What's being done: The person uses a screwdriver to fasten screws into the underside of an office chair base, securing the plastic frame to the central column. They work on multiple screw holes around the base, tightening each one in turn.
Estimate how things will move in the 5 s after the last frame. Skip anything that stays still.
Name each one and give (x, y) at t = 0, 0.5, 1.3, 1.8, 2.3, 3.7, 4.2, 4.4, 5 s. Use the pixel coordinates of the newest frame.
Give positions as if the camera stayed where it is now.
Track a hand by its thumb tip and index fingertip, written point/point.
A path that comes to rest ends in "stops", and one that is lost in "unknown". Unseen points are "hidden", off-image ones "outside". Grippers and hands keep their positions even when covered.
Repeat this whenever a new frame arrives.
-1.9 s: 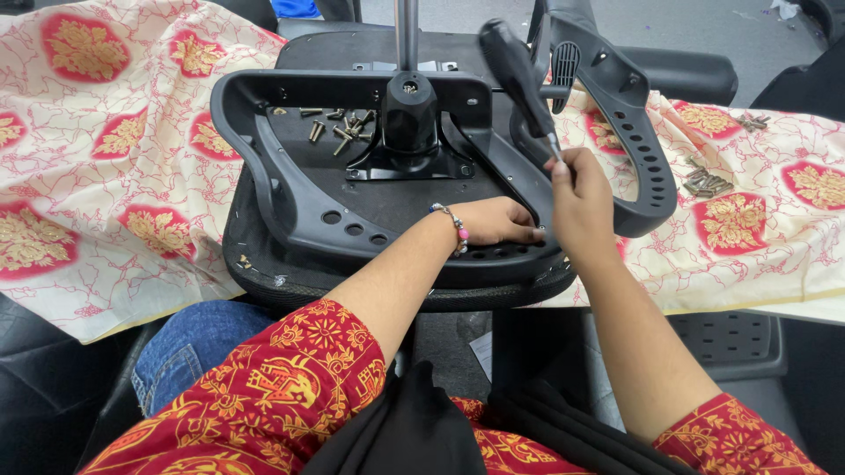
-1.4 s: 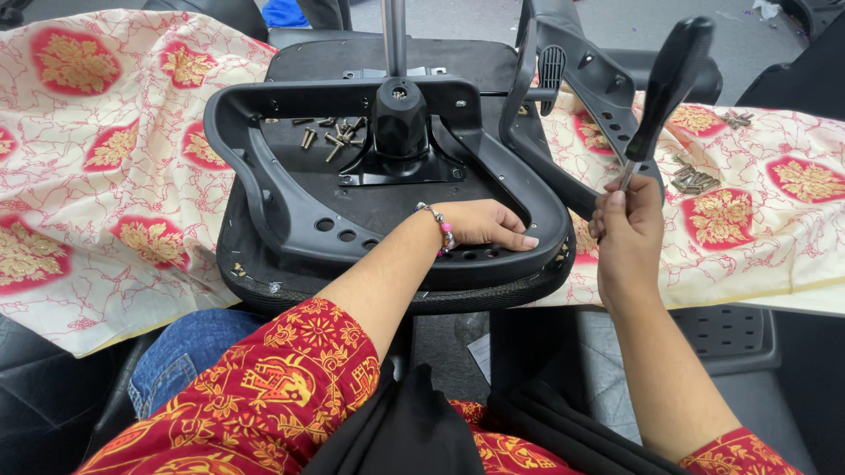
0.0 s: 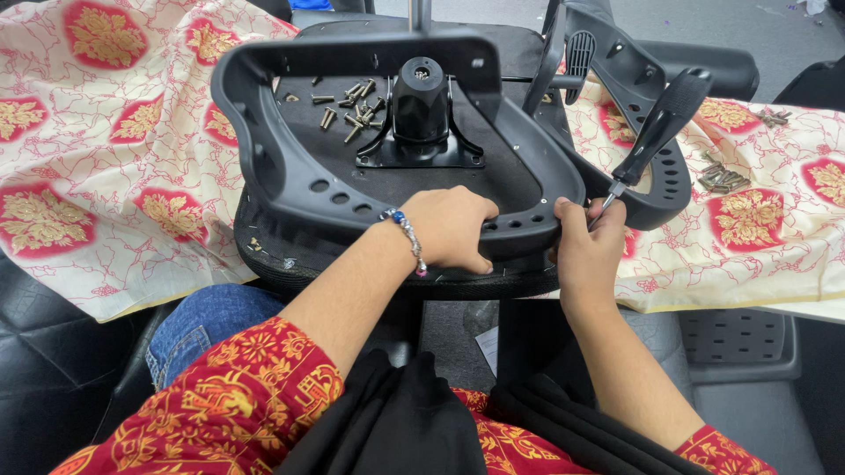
black-handled screwdriver: (647, 148) (572, 126) (467, 56) (476, 114) (481, 138) (501, 181) (508, 208) (508, 205) (502, 203)
black plastic loop armrest: (354, 211) (269, 167) (214, 171) (174, 177) (162, 183) (212, 193) stops
black plastic loop armrest: (636, 112) (636, 112) (636, 112) (636, 112) (636, 112) (636, 112) (636, 112) (636, 112) (695, 108)
left hand: (484, 271)/(485, 229) (394, 246)/(397, 200) (347, 205)/(339, 162) (315, 191)/(307, 142) (307, 181)/(295, 144) (434, 169)/(429, 155) (477, 219)/(470, 184) (479, 221)/(468, 188) (476, 218)/(463, 188)
right hand: (565, 199)/(589, 212) (482, 185)/(510, 197) (384, 113)/(431, 128) (421, 176)/(446, 183) (433, 203)/(452, 206) (523, 200)/(536, 224) (532, 205)/(544, 221) (541, 199)/(549, 201) (554, 173)/(585, 140)

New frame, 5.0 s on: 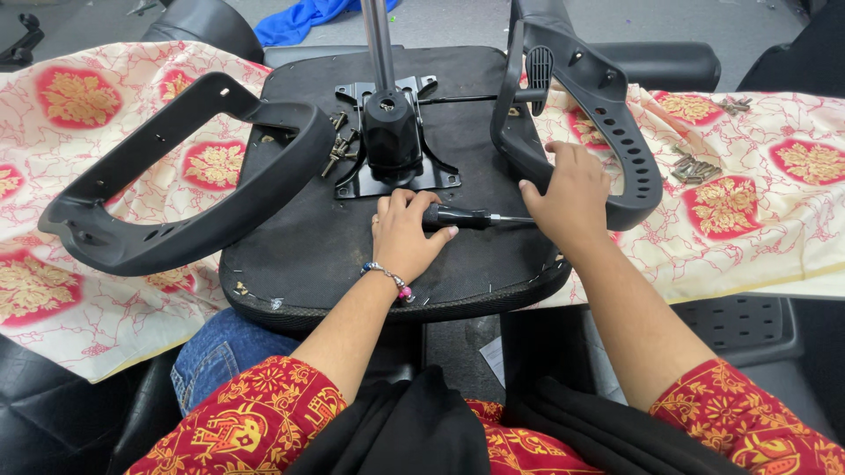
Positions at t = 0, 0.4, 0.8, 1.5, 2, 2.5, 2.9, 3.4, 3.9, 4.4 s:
black plastic loop armrest: (618, 129) (611, 125) (608, 123) (607, 122) (590, 127) (575, 133) (599, 187) (606, 234) (604, 242) (609, 244)
left hand: (453, 235)/(438, 207) (453, 232)/(437, 202) (459, 225)/(429, 190) (461, 220)/(428, 197) (462, 215)/(430, 189) (468, 192)/(447, 185) (462, 181)/(477, 190) (448, 182)/(468, 210) (446, 188)/(465, 222) (448, 186)/(469, 222)
right hand: (525, 184)/(551, 149) (508, 191)/(544, 157) (509, 186)/(539, 167) (494, 160)/(528, 167) (497, 138)/(532, 159) (506, 151)/(527, 183) (479, 155)/(475, 193) (462, 188)/(466, 219) (633, 176)/(638, 174) (648, 215)/(643, 233)

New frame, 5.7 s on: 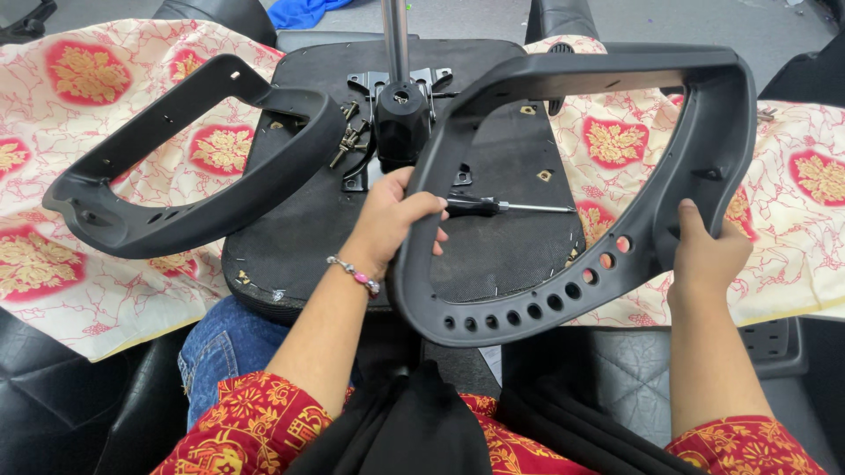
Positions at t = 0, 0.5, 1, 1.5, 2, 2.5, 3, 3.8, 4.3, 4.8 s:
black-handled screwdriver: (486, 206) (486, 206) (486, 206) (486, 206) (486, 206) (486, 206) (486, 206) (487, 196) (616, 208) (725, 151)
black plastic loop armrest: (621, 257) (514, 243) (479, 239) (474, 241) (472, 243) (472, 241) (472, 238) (486, 230) stops
left hand: (440, 200)/(441, 192) (320, 169)/(329, 169) (288, 167)/(301, 168) (284, 166)/(295, 165) (295, 178)/(299, 183) (303, 194)/(308, 188) (298, 188)/(279, 163) (423, 220)/(416, 212) (422, 232)/(413, 230) (425, 238)/(415, 234)
right hand: (686, 203)/(681, 216) (606, 153)/(611, 174) (564, 155)/(574, 191) (558, 158)/(570, 198) (554, 155)/(562, 175) (547, 154)/(560, 174) (569, 191)/(569, 195) (578, 226)/(577, 220) (655, 242)/(640, 260) (646, 165)/(637, 171)

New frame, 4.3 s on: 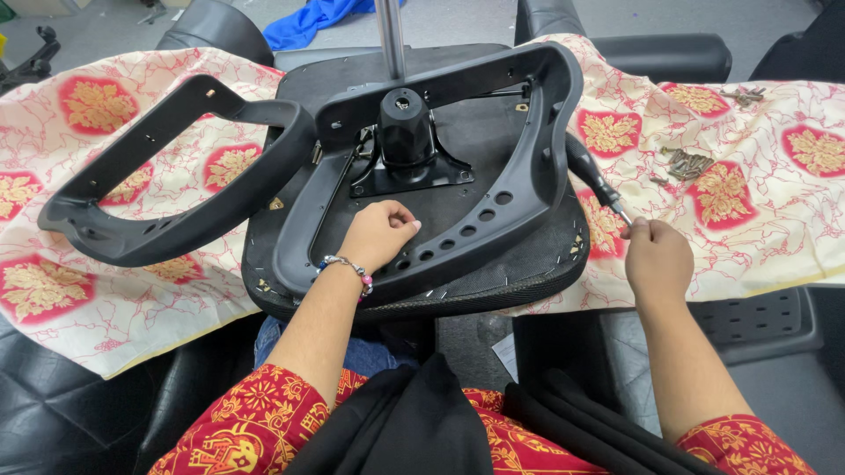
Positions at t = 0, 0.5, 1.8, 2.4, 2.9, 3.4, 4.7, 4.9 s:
black-handled screwdriver: (598, 185) (682, 111) (545, 15) (497, 18) (532, 30) (542, 18) (608, 28) hidden
left hand: (417, 226)/(409, 225) (421, 232)/(411, 229) (405, 80)/(395, 71) (410, 78)/(401, 82) (395, 70)/(386, 75) (396, 47)/(388, 50) (491, 109)/(482, 130) (487, 109)/(480, 122)
right hand: (642, 221)/(629, 239) (624, 144)/(617, 150) (497, 66)/(494, 64) (452, 61)/(448, 57) (458, 81)/(453, 79) (470, 56)/(462, 53) (612, 110)/(605, 137) (573, 150)/(562, 169)

